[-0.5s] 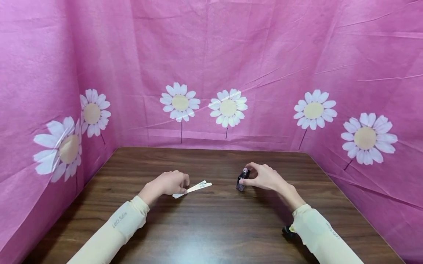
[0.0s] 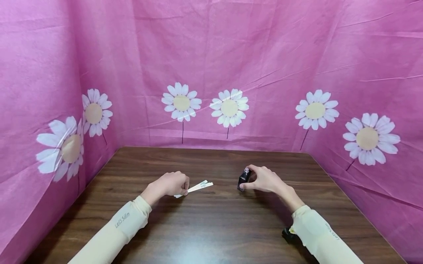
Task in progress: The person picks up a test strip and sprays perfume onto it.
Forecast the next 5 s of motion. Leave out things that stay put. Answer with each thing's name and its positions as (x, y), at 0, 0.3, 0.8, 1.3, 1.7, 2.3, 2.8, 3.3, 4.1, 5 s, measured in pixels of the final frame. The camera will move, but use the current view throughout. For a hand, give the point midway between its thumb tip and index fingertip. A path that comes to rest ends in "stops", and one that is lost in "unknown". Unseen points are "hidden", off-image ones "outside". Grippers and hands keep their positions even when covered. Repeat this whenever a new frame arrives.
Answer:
small black perfume spray bottle: (243, 180) (243, 180) (243, 180) (243, 180) (243, 180) (243, 176) (243, 165) (241, 155) (234, 149) (230, 151)
white paper test strip: (194, 188) (194, 189) (194, 188) (194, 188) (192, 187) (196, 184) (199, 162) (202, 150) (211, 144) (213, 150)
left hand: (189, 195) (189, 195) (188, 194) (188, 193) (188, 192) (188, 185) (195, 166) (200, 155) (209, 149) (212, 153)
right hand: (247, 181) (247, 180) (247, 181) (247, 181) (247, 180) (246, 174) (244, 160) (243, 148) (237, 141) (229, 147)

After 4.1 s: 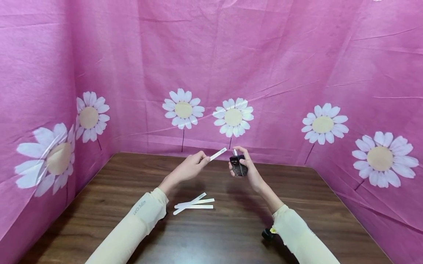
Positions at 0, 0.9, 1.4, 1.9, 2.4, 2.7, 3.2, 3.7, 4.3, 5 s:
white paper test strip: (213, 157) (215, 163) (215, 164) (215, 164) (213, 165) (215, 166) stops
left hand: (211, 163) (214, 167) (213, 168) (213, 168) (211, 170) (213, 170) stops
right hand: (242, 155) (232, 161) (233, 163) (233, 161) (234, 161) (233, 163) (232, 163) stops

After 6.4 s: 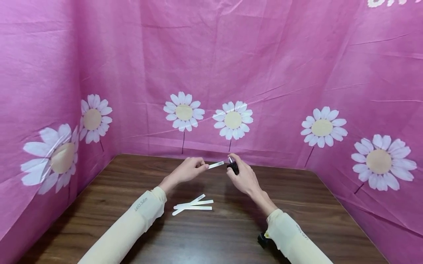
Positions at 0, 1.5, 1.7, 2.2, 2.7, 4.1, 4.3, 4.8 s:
left hand: (210, 170) (210, 171) (210, 170) (210, 167) (209, 167) (211, 181) (210, 181) (205, 193)

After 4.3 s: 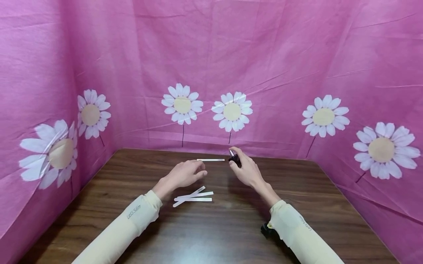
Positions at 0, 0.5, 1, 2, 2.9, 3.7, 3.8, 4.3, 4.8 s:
white paper test strip: (193, 199) (193, 199) (193, 199) (194, 197) (194, 196) (197, 183) (197, 181) (200, 177) (199, 170)
left hand: (209, 173) (204, 185) (193, 199) (188, 202) (189, 201) (194, 188) (194, 187) (195, 181) (195, 172)

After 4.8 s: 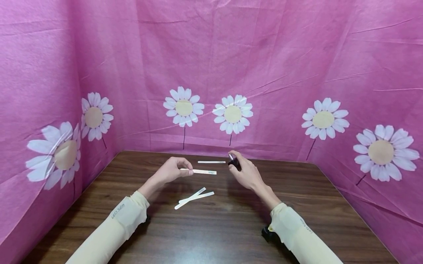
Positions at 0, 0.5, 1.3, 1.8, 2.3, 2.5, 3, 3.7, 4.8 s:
white paper test strip: (200, 172) (201, 170) (209, 158) (210, 158) (213, 161) stops
left hand: (196, 174) (195, 168) (202, 159) (203, 163) (206, 166) stops

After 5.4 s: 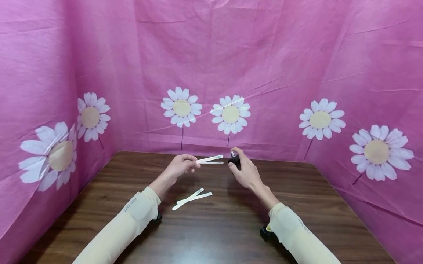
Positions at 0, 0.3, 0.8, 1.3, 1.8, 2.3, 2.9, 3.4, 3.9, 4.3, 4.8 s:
small black perfume spray bottle: (235, 161) (236, 159) (241, 158) (244, 156) (245, 154) (247, 153) (246, 154) (245, 155) (241, 158) (240, 159) (239, 161)
white paper test strip: (208, 159) (207, 160) (208, 160) (210, 164) stops
left hand: (200, 162) (200, 162) (200, 161) (203, 164) (204, 166) (202, 168) (203, 169) (201, 184) (195, 202) (190, 206) (188, 206)
right hand: (235, 157) (237, 156) (241, 153) (245, 151) (247, 150) (248, 149) (247, 149) (246, 150) (243, 152) (241, 154) (240, 155)

